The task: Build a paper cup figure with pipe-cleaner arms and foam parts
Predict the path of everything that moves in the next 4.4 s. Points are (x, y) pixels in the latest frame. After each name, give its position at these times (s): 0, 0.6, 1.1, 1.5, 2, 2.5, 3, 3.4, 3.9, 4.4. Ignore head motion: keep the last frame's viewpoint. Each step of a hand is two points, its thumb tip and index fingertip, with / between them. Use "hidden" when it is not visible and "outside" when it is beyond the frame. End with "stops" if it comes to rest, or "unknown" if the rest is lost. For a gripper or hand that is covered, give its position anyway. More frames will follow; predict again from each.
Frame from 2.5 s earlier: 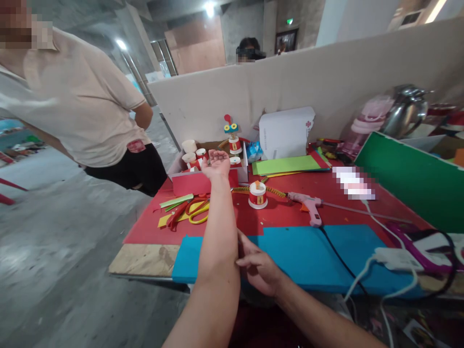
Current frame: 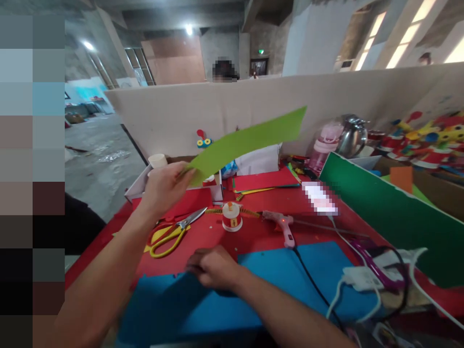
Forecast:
lime green sheet: (248, 143) (235, 273) (234, 273) (226, 279) (221, 277) (225, 273) (217, 284) (222, 281) (223, 278) (224, 277)
left hand: (195, 173)/(197, 175) (183, 294)/(202, 276) (186, 297)/(203, 278) (209, 301)/(221, 287) (165, 310)/(185, 297) (201, 277)/(222, 261) (209, 326)/(226, 289) (172, 283)/(174, 289) (175, 278)/(174, 282) (174, 278)/(174, 281)
right hand: (187, 274)/(184, 274) outside (232, 309)/(223, 287) (238, 302)/(224, 293) (273, 281)/(264, 280) (273, 286)/(261, 283) (272, 294)/(261, 294) (270, 271)/(270, 271) (268, 263)/(271, 265) (276, 264)/(274, 263)

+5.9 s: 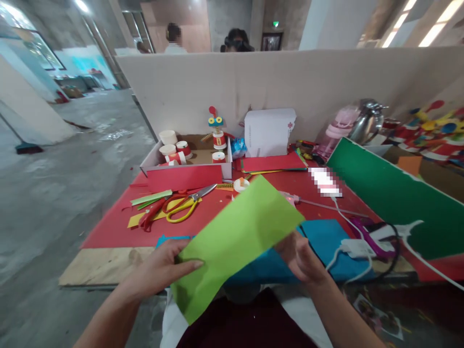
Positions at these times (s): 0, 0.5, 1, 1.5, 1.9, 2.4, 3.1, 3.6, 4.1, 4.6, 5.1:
lime green sheet: (236, 239) (232, 253) (272, 273) (270, 277) (271, 272) (269, 273) (268, 268) (272, 261) (231, 215) (238, 235) (239, 235)
long red sheet: (186, 179) (186, 179) (186, 179) (186, 179) (186, 179) (186, 179) (186, 179) (186, 179) (186, 179) (186, 179) (196, 175)
left hand: (204, 263)/(209, 259) (198, 260)/(188, 265) (233, 247)/(248, 237) (245, 241)/(259, 230) (247, 238)/(244, 218) (215, 221)/(214, 208) (218, 222)/(224, 217) (246, 312)/(253, 272) (198, 230)/(206, 223) (205, 225)/(208, 218) (188, 175)/(189, 162)
right hand: (300, 232)/(264, 211) (270, 238)/(269, 234) (289, 256)/(278, 251) (289, 261)/(274, 254) (286, 260)/(274, 253) (284, 260)/(272, 252) (282, 257)/(272, 251) (298, 244)/(294, 243) (320, 227)/(331, 208) (240, 259)/(236, 240) (240, 259)/(236, 242)

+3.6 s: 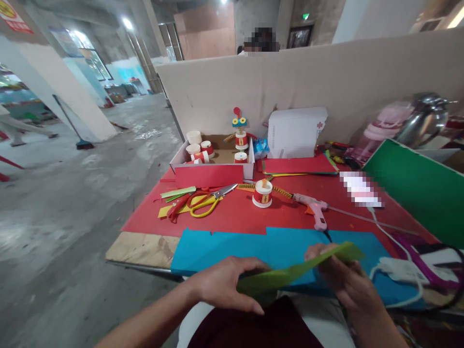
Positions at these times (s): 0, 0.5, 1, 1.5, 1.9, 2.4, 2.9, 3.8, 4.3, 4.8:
lime green sheet: (296, 271) (252, 217) (257, 238) stops
long red sheet: (210, 176) (210, 176) (210, 176) (217, 175) (218, 175) (217, 175) (217, 175) (213, 170) (205, 181) (182, 213)
left hand: (267, 318)/(273, 278) (221, 228)/(227, 222) (226, 224)/(228, 218) (211, 175)/(212, 162) (214, 172)/(210, 163) (214, 175)/(209, 168) (215, 175)/(211, 170) (222, 158)/(227, 162) unknown
right hand: (326, 256)/(321, 255) (356, 241)/(369, 222) (258, 263)/(255, 243) (259, 263)/(255, 245) (259, 263)/(255, 244) (259, 263)/(255, 245) (260, 262)/(254, 245) (259, 261)/(255, 245) (260, 261)/(259, 233) (275, 297)/(270, 224)

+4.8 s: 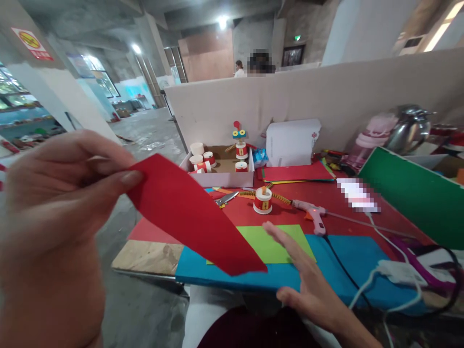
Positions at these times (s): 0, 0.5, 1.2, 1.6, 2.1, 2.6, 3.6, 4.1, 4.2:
long red sheet: (192, 215) (263, 255) (274, 259) (274, 255) (274, 254) (267, 252) (199, 186) (213, 182) (214, 181)
left hand: (142, 171)/(129, 155) (254, 208)/(246, 204) (270, 216)/(263, 226) (270, 212)/(264, 221) (270, 213)/(263, 222) (269, 230)/(265, 230) (209, 175)/(211, 179) (217, 173)/(218, 173) (217, 173)/(217, 172)
right hand: (275, 293)/(269, 227) (266, 256)/(255, 256) (279, 252)/(267, 253) (279, 247)/(267, 247) (279, 248)/(268, 250) (278, 253)/(268, 259) (281, 247)/(278, 252) stops

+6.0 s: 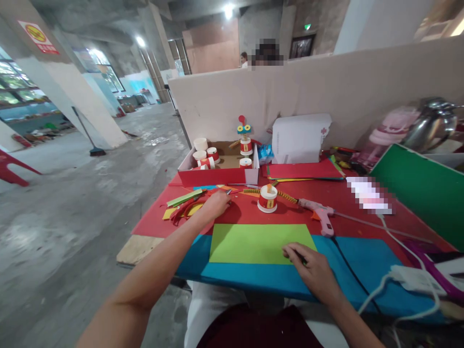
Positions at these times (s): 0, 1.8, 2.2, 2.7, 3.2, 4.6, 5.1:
lime green sheet: (262, 243) (262, 243) (262, 243) (262, 243) (262, 243) (262, 235) (264, 234)
pink hot glue gun: (320, 212) (320, 212) (320, 212) (321, 212) (327, 206) stops
right hand: (287, 247)/(283, 255) (287, 249)/(282, 256) (295, 248)/(288, 250) (324, 224)/(329, 224) (329, 217)/(339, 213) (297, 234)/(298, 238) (300, 229)/(304, 234)

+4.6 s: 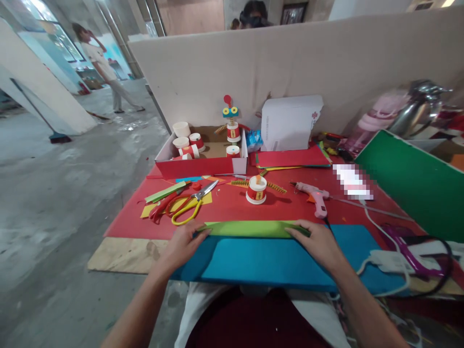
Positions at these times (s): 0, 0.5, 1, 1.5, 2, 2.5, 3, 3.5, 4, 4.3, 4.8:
lime green sheet: (251, 229) (253, 227) (251, 231) (261, 251) (298, 247) (254, 239) (252, 224) (257, 214) (258, 206) (257, 214) (252, 231)
left hand: (210, 228)/(207, 236) (212, 225)/(205, 234) (201, 237)/(209, 238) (230, 275)/(241, 267) (216, 234)/(225, 234) (226, 245)/(228, 248) (234, 256)/(241, 247) (218, 270)/(203, 259) (275, 271)/(269, 231) (207, 265)/(191, 245) (233, 255)/(240, 240)
right hand: (286, 226)/(287, 229) (289, 220)/(292, 223) (298, 236)/(298, 240) (273, 257)/(257, 250) (325, 242)/(312, 223) (265, 257)/(255, 245) (267, 237)/(258, 233) (272, 223)/(266, 223) (275, 223)/(269, 223) (273, 227)/(265, 228) (269, 245)/(257, 239)

